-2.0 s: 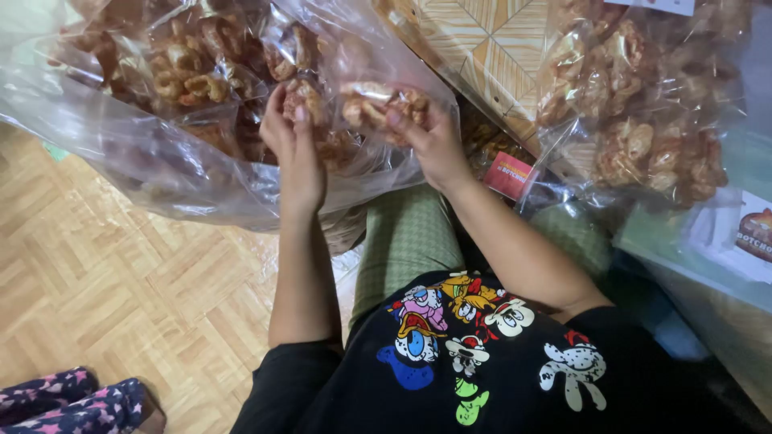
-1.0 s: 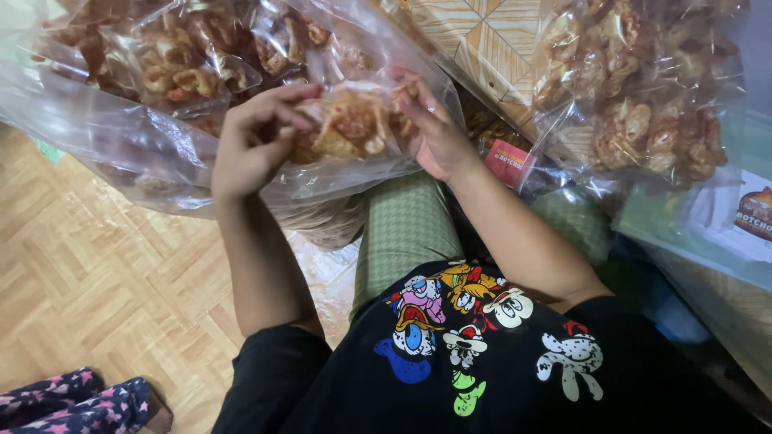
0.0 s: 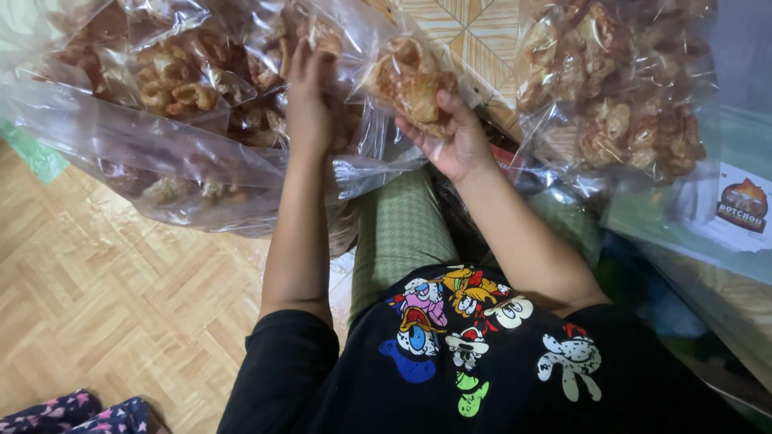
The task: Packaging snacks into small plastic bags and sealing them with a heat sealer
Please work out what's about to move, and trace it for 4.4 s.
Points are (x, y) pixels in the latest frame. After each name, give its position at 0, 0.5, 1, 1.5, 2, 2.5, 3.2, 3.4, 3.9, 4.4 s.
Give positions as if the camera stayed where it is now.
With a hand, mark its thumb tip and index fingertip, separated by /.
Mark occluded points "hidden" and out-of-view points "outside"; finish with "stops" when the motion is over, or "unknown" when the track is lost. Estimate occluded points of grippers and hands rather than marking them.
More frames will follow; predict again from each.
small reddish pork rind packet: hidden hidden hidden hidden hidden (568, 182) (593, 273) (572, 261) hidden hidden
small golden pork rind packet: (413, 82) (413, 86) (419, 85) (391, 119) (472, 152) (577, 224) (638, 314) (614, 291) (612, 193) (605, 189)
small golden pork rind packet: (314, 39) (276, 56) (258, 62) (354, 119) (476, 191) (582, 260) (673, 356) (651, 317) (612, 218) (619, 203)
large clear bag of snack packets: (613, 87) (613, 87) (613, 87) (613, 87) (613, 87) (613, 87) (613, 87) (650, 121) (654, 104) (655, 106)
left hand: (323, 89)/(334, 54) (239, 87)/(230, 73) (225, 92)/(194, 75) (318, 114)/(308, 68) (451, 202)/(426, 103) (558, 281)/(544, 197) (562, 254)/(581, 250) (558, 224)/(594, 214) (555, 173)/(628, 143) (549, 178)/(615, 169)
right hand: (440, 99)/(419, 81) (445, 104)/(428, 85) (463, 101)/(437, 68) (442, 144)/(411, 121) (494, 223)/(475, 144) (573, 307)/(587, 209) (666, 363)/(637, 360) (690, 342)/(632, 270) (630, 241)/(620, 188) (566, 209)/(637, 177)

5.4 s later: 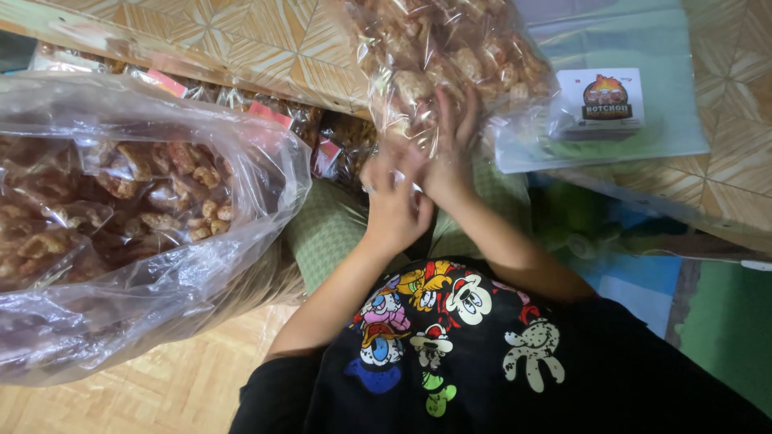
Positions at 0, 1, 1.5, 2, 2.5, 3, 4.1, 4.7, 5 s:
large clear bag of snack packets: (446, 60) (437, 62) (442, 61) (440, 61) (427, 72) (440, 67) (436, 71) stops
left hand: (424, 188)/(426, 155) (404, 195)/(396, 127) (412, 187)/(400, 125) (413, 176)/(399, 120) (414, 178)/(398, 123) (407, 183)/(404, 118) (408, 176)/(383, 118) stops
right hand: (389, 157)/(437, 86) (436, 194)/(438, 147) (363, 35)/outside (354, 39)/(379, 4) (484, 104)/(454, 65) (423, 190)/(419, 179) (488, 159)/(492, 156) (492, 153)/(503, 153) (482, 144)/(495, 146)

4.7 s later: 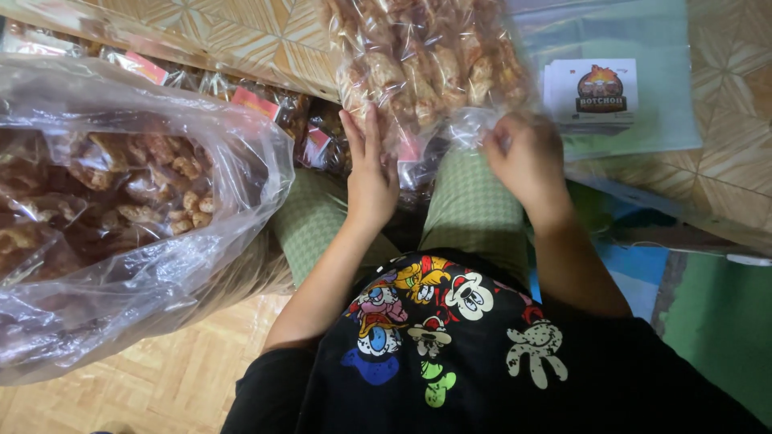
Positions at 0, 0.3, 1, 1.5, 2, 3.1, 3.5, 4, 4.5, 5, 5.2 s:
small orange-red pork rind packet: hidden hidden hidden (157, 152) (183, 196) (217, 162) (265, 129) (478, 153) (413, 146) (405, 120) (405, 120)
small yellowish pork rind packet: hidden hidden hidden (32, 187) (32, 187) (118, 132) (115, 161) (290, 192) (413, 238) (430, 167) (433, 171)
large clear bag of snack packets: (428, 58) (425, 56) (404, 56) stops
left hand: (391, 159)/(371, 104) (393, 160)/(366, 105) (240, 193)/(247, 173) (168, 152)/(145, 135) (180, 231)/(129, 171) (137, 143)/(131, 147) (130, 187)/(100, 167) (274, 217)/(269, 204) (394, 247)/(408, 222) (421, 188)/(423, 157) (424, 188)/(423, 154)
right hand: (482, 140)/(493, 140) (472, 131)/(486, 133) (381, 223)/(380, 218) (209, 243)/(173, 225) (205, 188)/(199, 154) (260, 157)/(250, 122) (319, 95)/(287, 80) (481, 184)/(455, 105) (430, 169)/(423, 122) (472, 179)/(465, 100) (452, 183)/(461, 131)

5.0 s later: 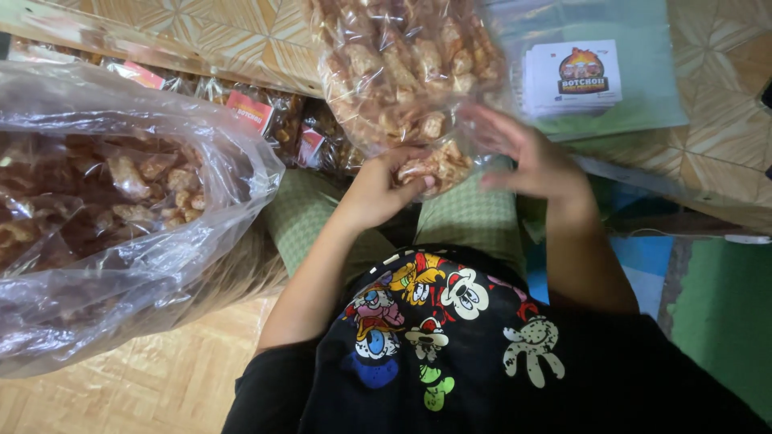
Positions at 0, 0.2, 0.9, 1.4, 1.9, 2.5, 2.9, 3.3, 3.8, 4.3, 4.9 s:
small orange-red pork rind packet: (410, 125) (410, 125) (410, 125) (410, 125) (410, 125) (400, 120) (390, 103) hidden hidden hidden hidden
small yellowish pork rind packet: (434, 166) (438, 170) (451, 131) (450, 134) (461, 126) (462, 115) (458, 96) hidden hidden hidden hidden
large clear bag of snack packets: (408, 63) (408, 63) (408, 58) (405, 58) (411, 60) (411, 56) (401, 41) outside outside outside outside
left hand: (426, 187)/(427, 157) (429, 187)/(427, 154) (440, 163)/(413, 150) (448, 174)/(416, 146) (420, 170)/(402, 146) (401, 151)/(394, 149) (389, 126)/(378, 115) outside outside outside outside
right hand: (477, 177)/(467, 98) (457, 181)/(464, 130) (463, 153)/(499, 116) (437, 163)/(448, 123) (437, 135)/(465, 107) (440, 135)/(453, 78) (439, 110)/(471, 35) outside outside outside outside

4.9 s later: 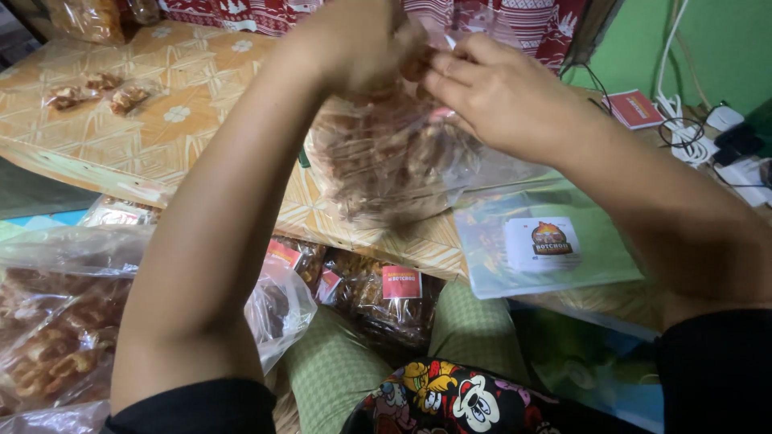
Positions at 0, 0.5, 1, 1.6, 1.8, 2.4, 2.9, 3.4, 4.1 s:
large clear bag of snack packets: (392, 142) (408, 150) (398, 148) (393, 154) (391, 148) (391, 151) (395, 155) (405, 159) (404, 156)
left hand: (428, 35)/(396, 53) (408, 95)/(406, 76) (397, 97)/(392, 87) (374, 101)/(374, 95) (370, 106)/(365, 84) (338, 135)/(310, 131) (332, 142)/(320, 123) (334, 132)/(327, 115) (332, 114)/(318, 122)
right hand: (441, 114)/(430, 76) (471, 114)/(457, 76) (473, 93)/(465, 84) (461, 85)/(470, 71) (457, 77)/(471, 68) (466, 104)/(487, 97) (473, 108)/(505, 101) (481, 135)/(507, 106) (483, 108)/(497, 104)

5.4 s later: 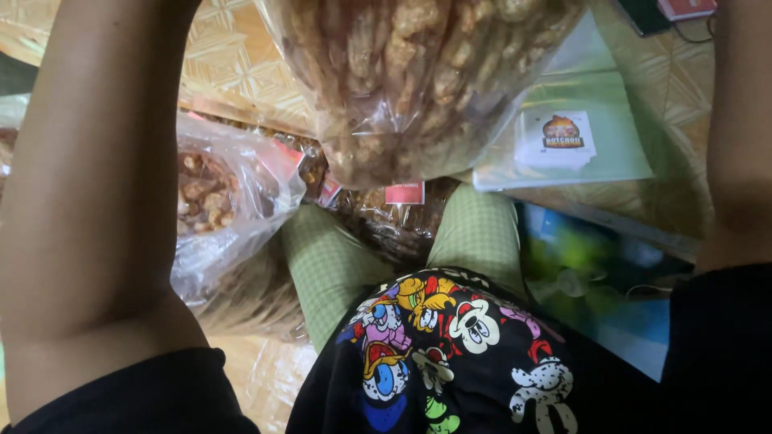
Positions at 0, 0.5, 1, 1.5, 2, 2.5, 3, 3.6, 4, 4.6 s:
large clear bag of snack packets: hidden hidden (470, 96) (383, 151) (277, 159) (309, 190) (307, 210) (410, 203) (412, 202) (424, 198)
green heat sealer with black knob: outside outside outside outside outside (375, 17) (384, 8) (417, 9) (424, 14) (422, 22)

